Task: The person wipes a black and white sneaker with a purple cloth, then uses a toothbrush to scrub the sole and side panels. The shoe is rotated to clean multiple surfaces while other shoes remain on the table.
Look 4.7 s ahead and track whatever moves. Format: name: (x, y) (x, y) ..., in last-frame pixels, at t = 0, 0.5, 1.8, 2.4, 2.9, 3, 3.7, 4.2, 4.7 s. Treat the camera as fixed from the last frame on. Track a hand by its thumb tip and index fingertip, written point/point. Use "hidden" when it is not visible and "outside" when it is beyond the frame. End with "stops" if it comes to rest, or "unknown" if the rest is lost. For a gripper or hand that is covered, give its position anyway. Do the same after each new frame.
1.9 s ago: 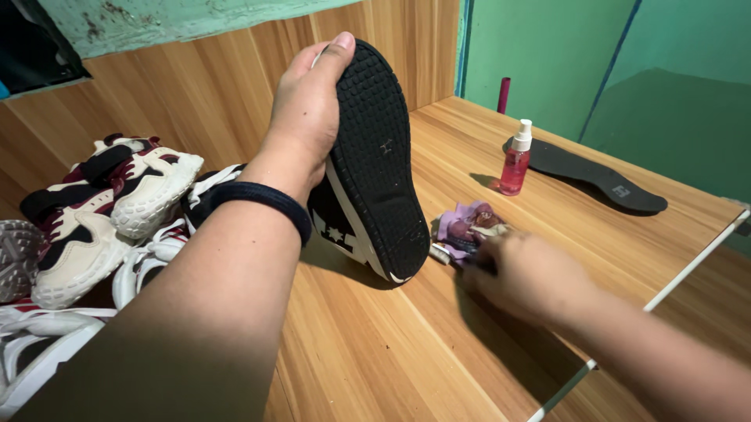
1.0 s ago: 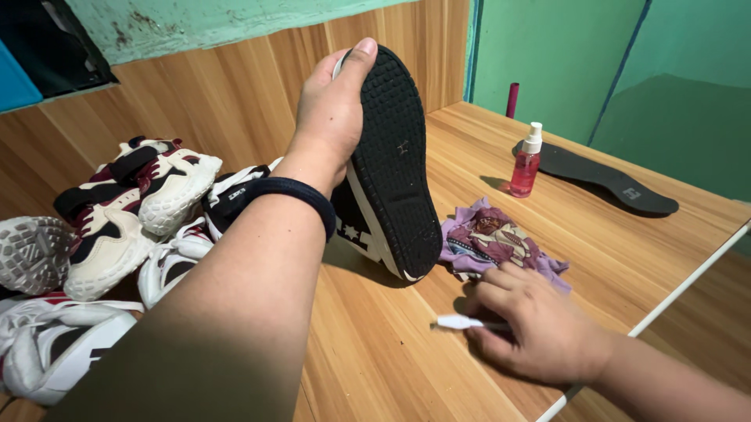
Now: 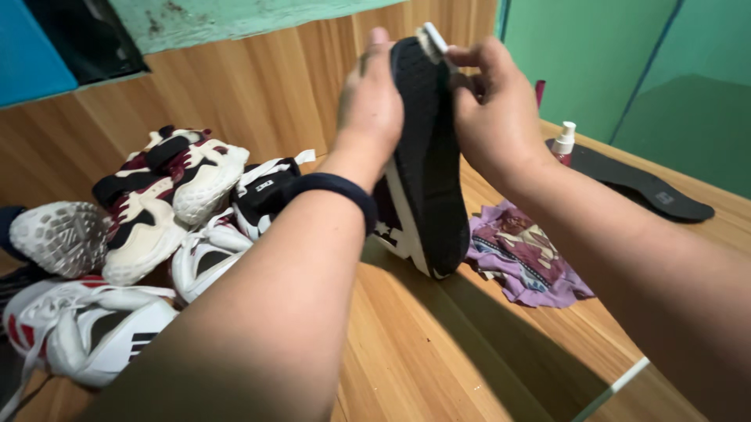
black and white sneaker: (422, 164) (416, 168) (411, 162) (412, 153) (418, 161) (420, 158) (437, 166) (473, 164) (445, 173)
white toothbrush: (453, 64) (445, 102) (440, 146) (443, 167) (449, 148) (453, 88) (494, 26) (539, 31) (539, 130)
left hand: (369, 27)/(380, 44) (385, 30)/(393, 47) (376, 22)/(384, 37) (383, 25)/(400, 59) (389, 19)/(433, 54) outside/(432, 30) (475, 69)/(424, 40) (538, 102)/(463, 26) (469, 96)/(389, 39)
right hand: (450, 89)/(444, 64) (456, 134)/(447, 106) (449, 167)/(444, 159) (448, 185)/(438, 176) (462, 163)/(439, 154) (471, 118)/(467, 105) (505, 31)/(490, 17) (550, 53)/(556, 53) (553, 147)/(540, 135)

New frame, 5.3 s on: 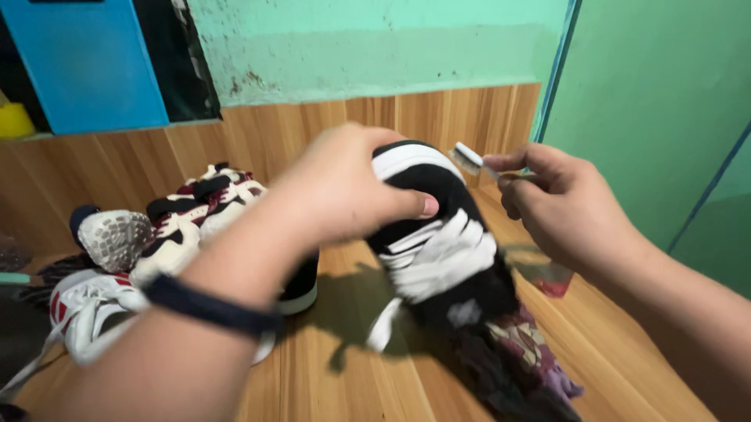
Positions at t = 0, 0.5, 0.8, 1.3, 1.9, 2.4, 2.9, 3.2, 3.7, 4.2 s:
black and white sneaker: (440, 240) (431, 196) (434, 204) (436, 216) (412, 209) (453, 203) (466, 202) (464, 226) (441, 209) (452, 199)
white toothbrush: (507, 177) (485, 146) (484, 152) (474, 163) (439, 179) (522, 156) (546, 153) (521, 155) (505, 158) (563, 175)
left hand: (432, 212)/(416, 164) (412, 205)/(385, 150) (415, 214)/(386, 160) (425, 208)/(394, 163) (412, 208)/(383, 158) (438, 224)/(409, 157) (422, 220)/(403, 178) (435, 257)/(432, 249) (436, 235)/(423, 223) (439, 224)/(426, 226)
right hand: (506, 185)/(487, 173) (483, 158)/(465, 151) (483, 164)/(468, 153) (473, 183)/(451, 167) (461, 198)/(461, 195) (524, 159)/(513, 156) (543, 151)/(533, 153) (521, 154)/(515, 158) (496, 175)/(486, 164) (556, 148)/(527, 153)

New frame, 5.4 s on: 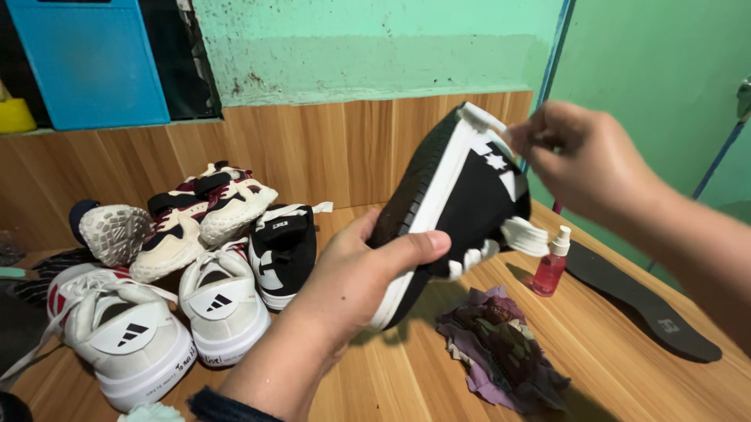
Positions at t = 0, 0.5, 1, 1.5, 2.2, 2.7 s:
black and white sneaker: (452, 209) (444, 211) (448, 220) (449, 217) (429, 207) (431, 213)
white toothbrush: (519, 138) (508, 134) (513, 132) (515, 134) (447, 237) (477, 171)
left hand: (433, 237)/(430, 226) (425, 232)/(423, 229) (427, 252)/(426, 236) (424, 250)/(420, 237) (416, 239)/(413, 226) (419, 245)/(418, 221)
right hand: (521, 151)/(515, 145) (517, 152)/(515, 152) (517, 141)/(521, 140) (513, 151)/(509, 146) (463, 260)/(462, 252) (516, 182)/(488, 171)

